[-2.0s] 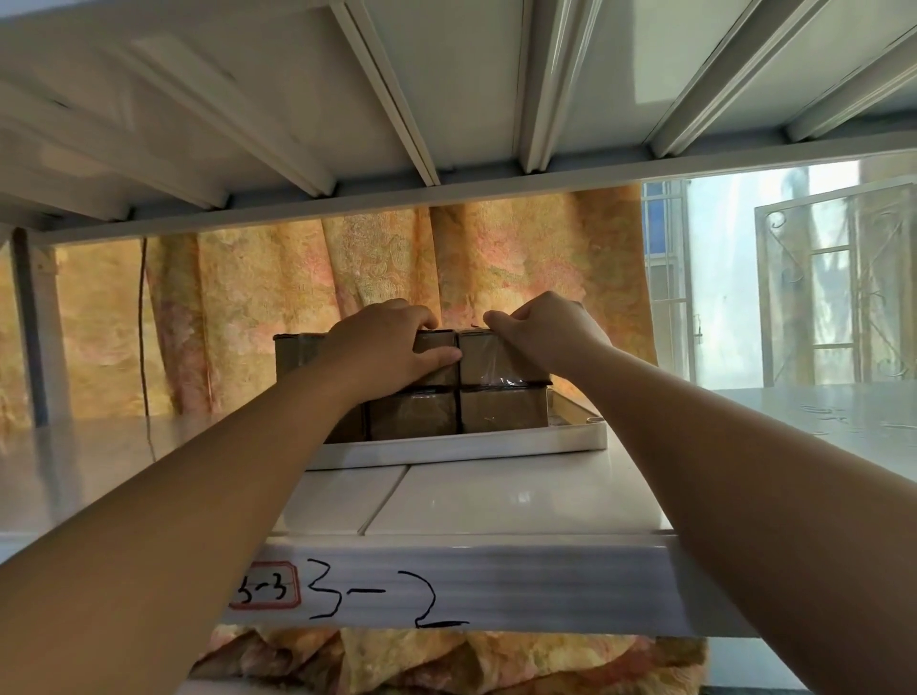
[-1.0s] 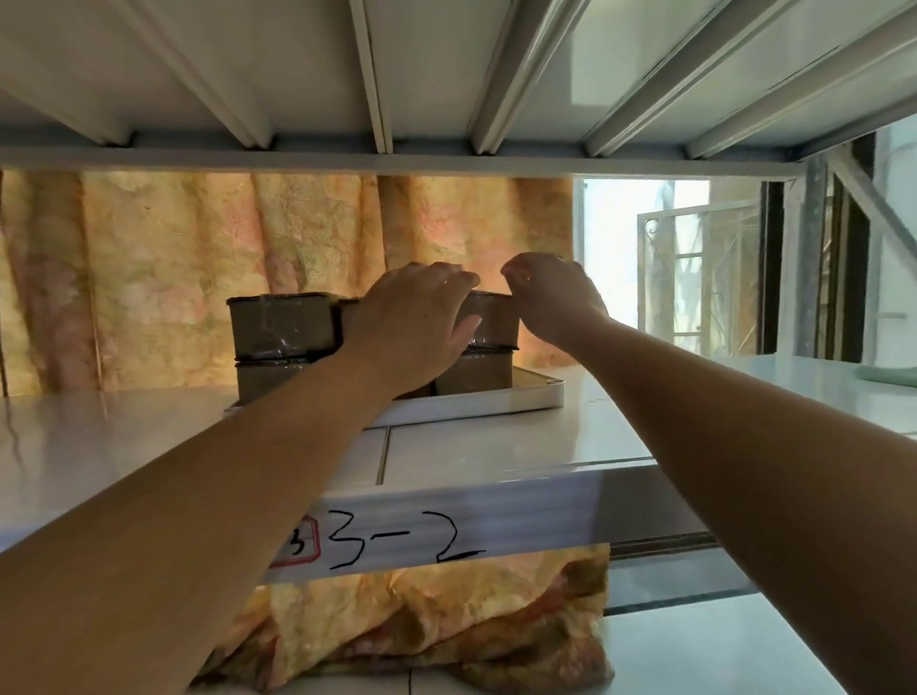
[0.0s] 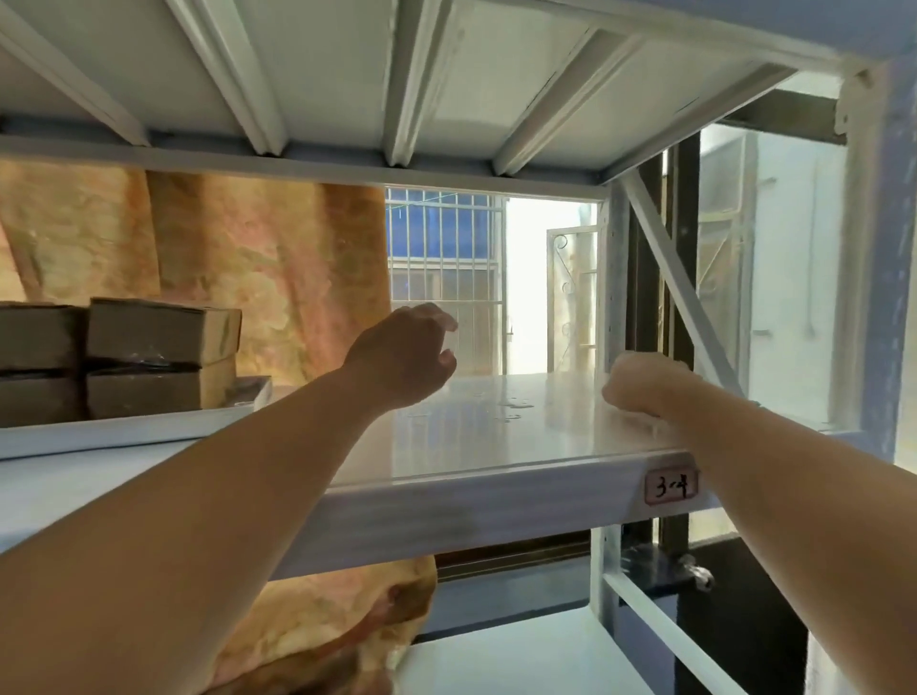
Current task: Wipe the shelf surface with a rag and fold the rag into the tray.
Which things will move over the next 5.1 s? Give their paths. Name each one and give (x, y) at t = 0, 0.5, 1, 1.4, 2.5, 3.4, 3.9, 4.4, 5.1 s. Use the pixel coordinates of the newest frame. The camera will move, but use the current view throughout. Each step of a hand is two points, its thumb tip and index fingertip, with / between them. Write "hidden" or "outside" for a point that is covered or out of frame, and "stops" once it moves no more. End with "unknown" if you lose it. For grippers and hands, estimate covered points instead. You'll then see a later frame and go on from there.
green rag: (673, 406) (611, 363) (451, 330) (452, 334) (438, 335) (420, 408) (396, 430) (341, 457) (357, 404)
left hand: (449, 345)/(457, 317) (452, 359)/(462, 341) (419, 299)/(402, 291) (419, 308)/(378, 302) (349, 279)/(359, 284) (323, 397)/(325, 412) (307, 367)/(340, 371) (294, 351)/(317, 352) (316, 332)/(327, 335)
right hand: (612, 393)/(624, 391) (595, 322)/(611, 332) (435, 286)/(425, 299) (440, 288)/(439, 298) (491, 318)/(465, 294) (524, 393)/(501, 400) (363, 401)/(357, 391) (278, 449)/(277, 431) (300, 389)/(323, 417)

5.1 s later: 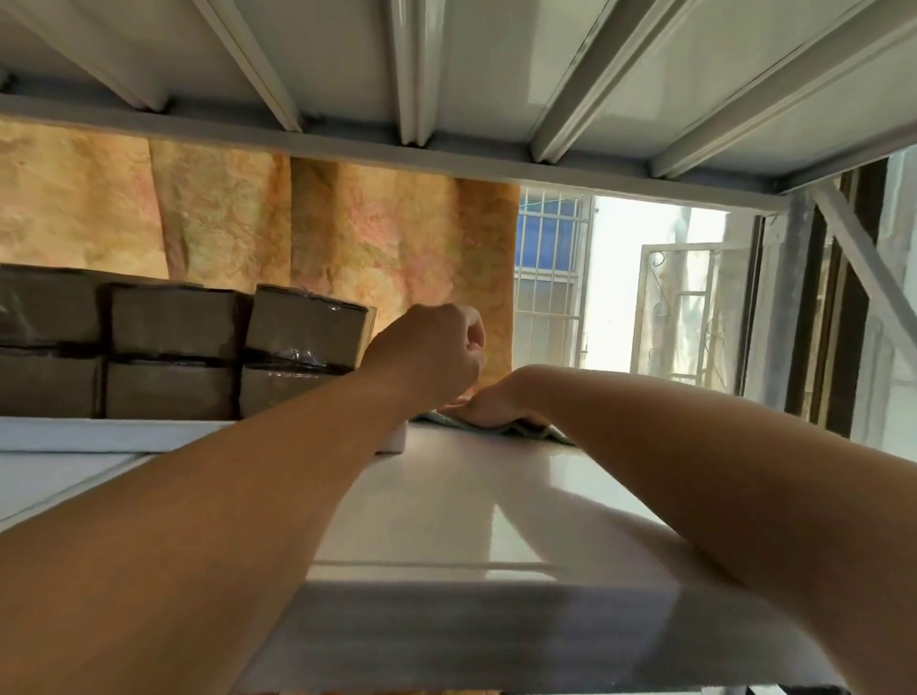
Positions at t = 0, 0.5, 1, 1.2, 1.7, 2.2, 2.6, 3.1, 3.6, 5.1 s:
green rag: (494, 426) (501, 407) (525, 434) (497, 447) (523, 499) (666, 495) outside (900, 483) hidden (807, 443)
left hand: (476, 341)/(484, 346) (458, 333)/(465, 336) (489, 337)/(498, 344) (482, 362)/(487, 368) (518, 384)/(525, 395) (664, 383)/(675, 374) (737, 406)/(744, 401) (701, 389)/(709, 386) (659, 355)/(670, 343) (636, 376)/(657, 389)
right hand: (436, 401)/(453, 435) (439, 389)/(466, 397) (471, 420)/(469, 415) (452, 436)/(446, 424) (482, 490)/(466, 455) (637, 484)/(609, 459) (859, 490)/(825, 473) (876, 466)/(879, 486) (556, 435)/(551, 434) (786, 434)/(820, 448)

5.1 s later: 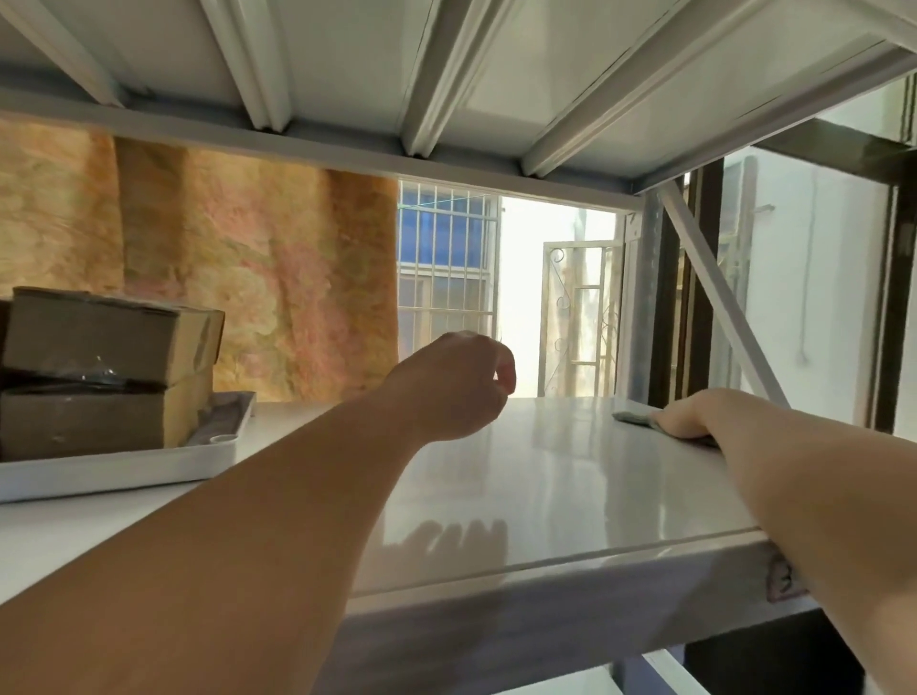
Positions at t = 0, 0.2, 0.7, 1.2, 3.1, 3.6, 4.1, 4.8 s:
green rag: (662, 423) (631, 424) (463, 481) (600, 485) hidden (579, 429) (465, 486) (710, 453)
left hand: (493, 374)/(515, 385) (510, 369)/(524, 378) (506, 354)/(512, 352) (489, 356)/(499, 362) (409, 387)/(419, 396) (444, 391)/(452, 403) (464, 396)/(470, 403) (453, 399)/(463, 413)
right hand: (643, 417)/(672, 426) (608, 408)/(641, 416) (433, 472)/(421, 441) (565, 486)/(538, 453) unknown

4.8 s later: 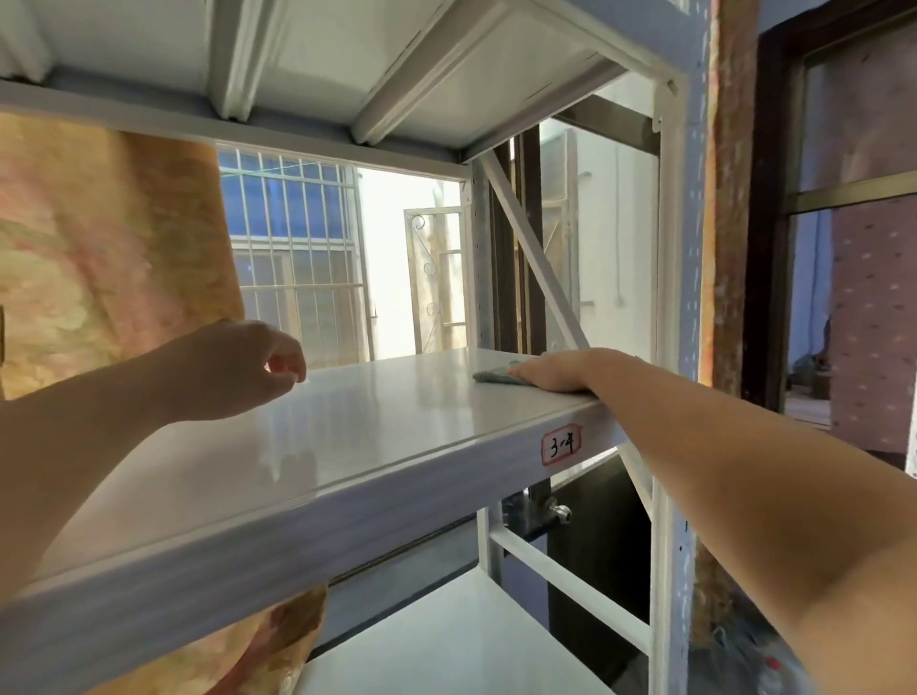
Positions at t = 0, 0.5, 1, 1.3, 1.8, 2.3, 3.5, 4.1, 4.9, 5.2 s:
green rag: (523, 377) (425, 399) (332, 427) (341, 425) (324, 397) (251, 352) (219, 355) (236, 305) (220, 287) (225, 258)
left hand: (296, 363)/(307, 374) (304, 353)/(317, 359) (291, 360)/(303, 371) (297, 415)/(290, 409) (249, 385)/(224, 404) (206, 305)/(189, 291) (203, 286)/(185, 281) (178, 268)/(147, 236) (196, 270)/(207, 268) (202, 265)/(204, 248)
right hand: (494, 369)/(526, 387) (395, 396)/(399, 387) (324, 377)/(327, 373) (409, 395)/(420, 378) (392, 339)/(390, 333) (276, 290)/(286, 262) (249, 305)/(214, 271) (270, 318)/(261, 306) (256, 308)/(253, 311) (273, 273)/(259, 274)

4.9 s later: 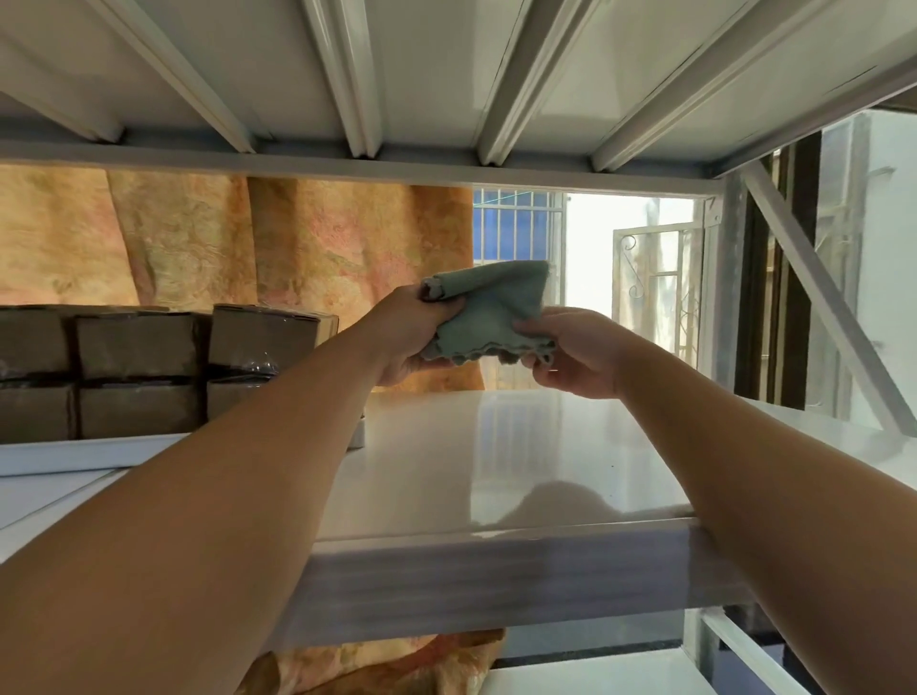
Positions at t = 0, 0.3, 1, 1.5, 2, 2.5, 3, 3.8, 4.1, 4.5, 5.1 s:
green rag: (487, 312) (497, 287) (492, 306) (482, 336) (490, 316) (489, 314) (488, 289) (484, 304) (489, 316) (490, 317) (478, 316)
left hand: (469, 297)/(477, 295) (477, 293)/(480, 279) (442, 298)/(461, 284) (467, 327)/(439, 308) (472, 324)/(463, 298) (466, 313)/(468, 293) (448, 287)/(469, 259) (433, 307)/(458, 285) (460, 302)/(459, 308) (469, 313)/(472, 302) (446, 306)/(451, 291)
right hand: (509, 331)/(506, 333) (526, 301)/(515, 300) (534, 324)/(527, 303) (533, 280)/(501, 327) (511, 326)/(505, 309) (515, 319)/(505, 312) (524, 312)/(498, 268) (520, 294)/(506, 295) (517, 311)/(514, 302) (516, 326)/(506, 299) (504, 323)/(502, 323)

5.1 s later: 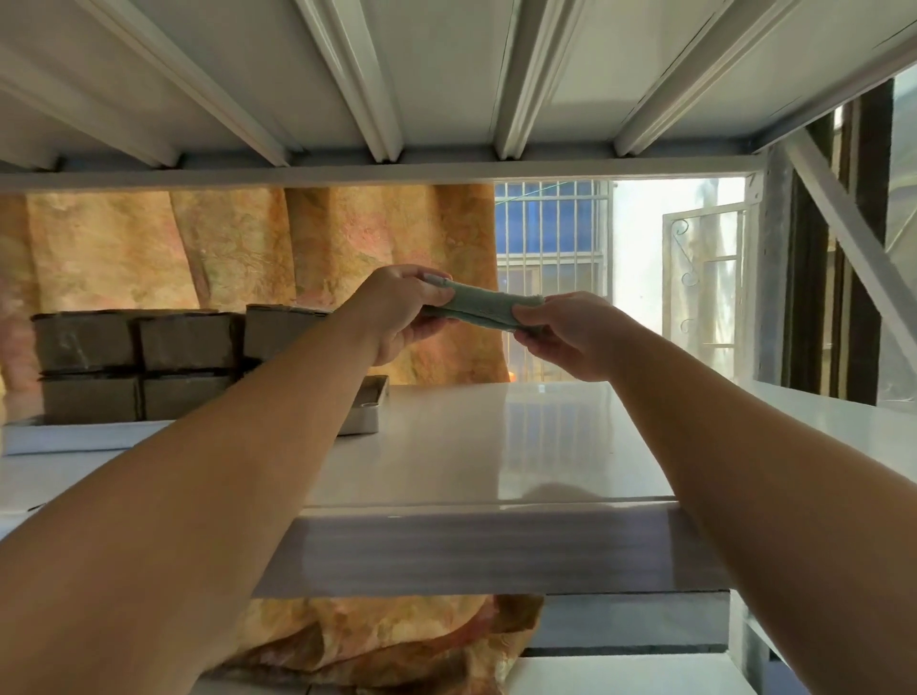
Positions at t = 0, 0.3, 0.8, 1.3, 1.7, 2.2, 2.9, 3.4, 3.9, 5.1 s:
green rag: (481, 307) (401, 301) (277, 384) (284, 393) (277, 400) (274, 405) (277, 407) (286, 409) (283, 408) (330, 406)
left hand: (452, 298)/(456, 284) (353, 297)/(360, 280) (239, 380)/(245, 379) (259, 375)/(244, 380) (243, 377)/(231, 387) (245, 394)/(232, 404) (258, 390)/(263, 387) (257, 412)/(268, 411) (251, 399)/(277, 391) (316, 355)/(336, 338)
right hand: (509, 312)/(510, 312) (431, 300)/(435, 303) (328, 376)/(339, 377) (341, 382)/(360, 390) (326, 391)/(348, 399) (331, 401)/(350, 404) (320, 409)/(350, 413) (321, 407)/(352, 412) (321, 395)/(342, 398) (413, 358)/(419, 365)

